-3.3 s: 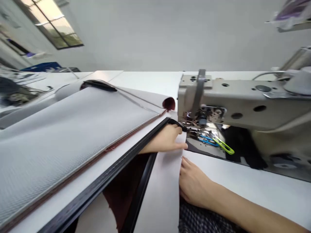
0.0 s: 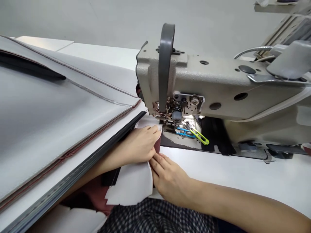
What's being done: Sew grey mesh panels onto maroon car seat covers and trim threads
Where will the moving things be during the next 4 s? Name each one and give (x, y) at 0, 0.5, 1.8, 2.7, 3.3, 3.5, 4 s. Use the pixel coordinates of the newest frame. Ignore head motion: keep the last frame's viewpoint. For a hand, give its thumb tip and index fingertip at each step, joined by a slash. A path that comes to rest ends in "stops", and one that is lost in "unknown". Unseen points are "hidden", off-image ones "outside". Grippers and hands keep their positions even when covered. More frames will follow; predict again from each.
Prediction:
maroon and grey car seat cover: (68, 126) (69, 118) (71, 104) (68, 120) stops
black elastic strap: hidden hidden hidden (212, 137) (230, 137) (190, 169) (180, 184)
left hand: (150, 145)/(154, 143) (155, 135)/(156, 136) (150, 133)/(154, 135) (205, 165)/(206, 153) (209, 161)/(213, 155) (191, 145)/(198, 146) (174, 176)/(179, 171)
right hand: (151, 179)/(145, 162) (154, 161)/(148, 149) (153, 156)/(145, 145) (211, 144)/(207, 144) (233, 152)/(226, 149) (206, 202)/(195, 205) (190, 178)/(192, 179)

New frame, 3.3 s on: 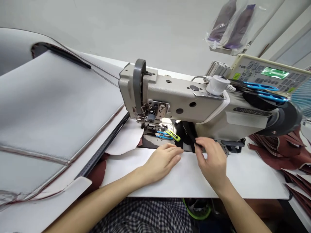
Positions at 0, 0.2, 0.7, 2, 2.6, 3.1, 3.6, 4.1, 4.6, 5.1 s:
maroon and grey car seat cover: (56, 120) (56, 120) (56, 120) (58, 113) (64, 110) (67, 111) (58, 105) (52, 96) (64, 97) (65, 93)
black elastic strap: (193, 136) (163, 164) (153, 176) (131, 151) (133, 136) (137, 140) (137, 137) (140, 129) (132, 124) (129, 117)
left hand: (180, 157)/(184, 153) (165, 144)/(172, 146) (149, 170)/(154, 167) (125, 146)/(130, 147) (132, 135)/(134, 138) (134, 137)/(138, 140) (134, 134)/(138, 136) (138, 131)/(140, 131) (132, 138)/(138, 139) (137, 128)/(140, 129)
right hand: (196, 148)/(191, 145) (173, 188)/(164, 189) (161, 169)/(162, 169) (136, 158)/(134, 153) (136, 159)/(136, 154) (137, 159)/(135, 156) (137, 156)/(135, 152) (141, 145)/(137, 141) (148, 140)/(138, 142) (148, 138)/(139, 135)

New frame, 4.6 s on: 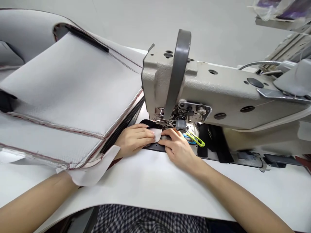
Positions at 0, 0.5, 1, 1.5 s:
maroon and grey car seat cover: (70, 94) (72, 88) (64, 84) (62, 82)
black elastic strap: (150, 124) (146, 114) (147, 113) hidden
left hand: (151, 141)/(157, 141) (156, 128)/(158, 129) (156, 127)/(158, 128) (153, 122)/(155, 122)
right hand: (168, 143)/(156, 144) (167, 140)/(157, 136) (163, 147)/(154, 150) (163, 146)/(155, 149)

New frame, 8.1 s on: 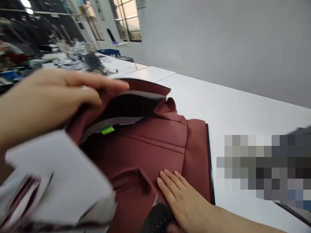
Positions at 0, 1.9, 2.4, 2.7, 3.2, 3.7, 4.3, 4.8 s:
maroon and grey car seat cover: (129, 162) (179, 161) (182, 152) (186, 135) (196, 139) (234, 149) (207, 138) (212, 144)
right hand: (165, 218)/(157, 178) (243, 153)/(235, 156) (241, 153)/(237, 155) (235, 155)/(233, 157) (250, 155)/(252, 164) (283, 171)/(281, 156) (222, 184)/(217, 180) (269, 194)/(253, 186)

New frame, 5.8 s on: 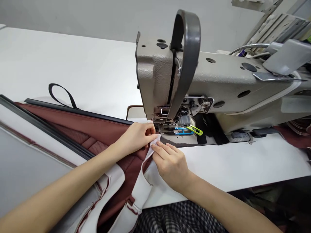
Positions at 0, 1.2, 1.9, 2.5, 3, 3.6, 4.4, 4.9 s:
maroon and grey car seat cover: (63, 168) (51, 170) (50, 180) (65, 178) (71, 177) (66, 172) (67, 172) (72, 170)
left hand: (158, 135)/(153, 138) (152, 124)/(149, 128) (141, 147)/(144, 146) (146, 133)/(148, 132) (148, 147)/(152, 147) (148, 141)/(150, 143) (143, 140)/(148, 136) (144, 143)/(147, 145)
right hand: (156, 154)/(152, 155) (158, 138)/(153, 142) (149, 156)/(144, 153) (140, 147)/(139, 147) (149, 165)/(143, 160) (147, 158)/(143, 156) (150, 142)/(152, 145) (156, 145)/(154, 150)

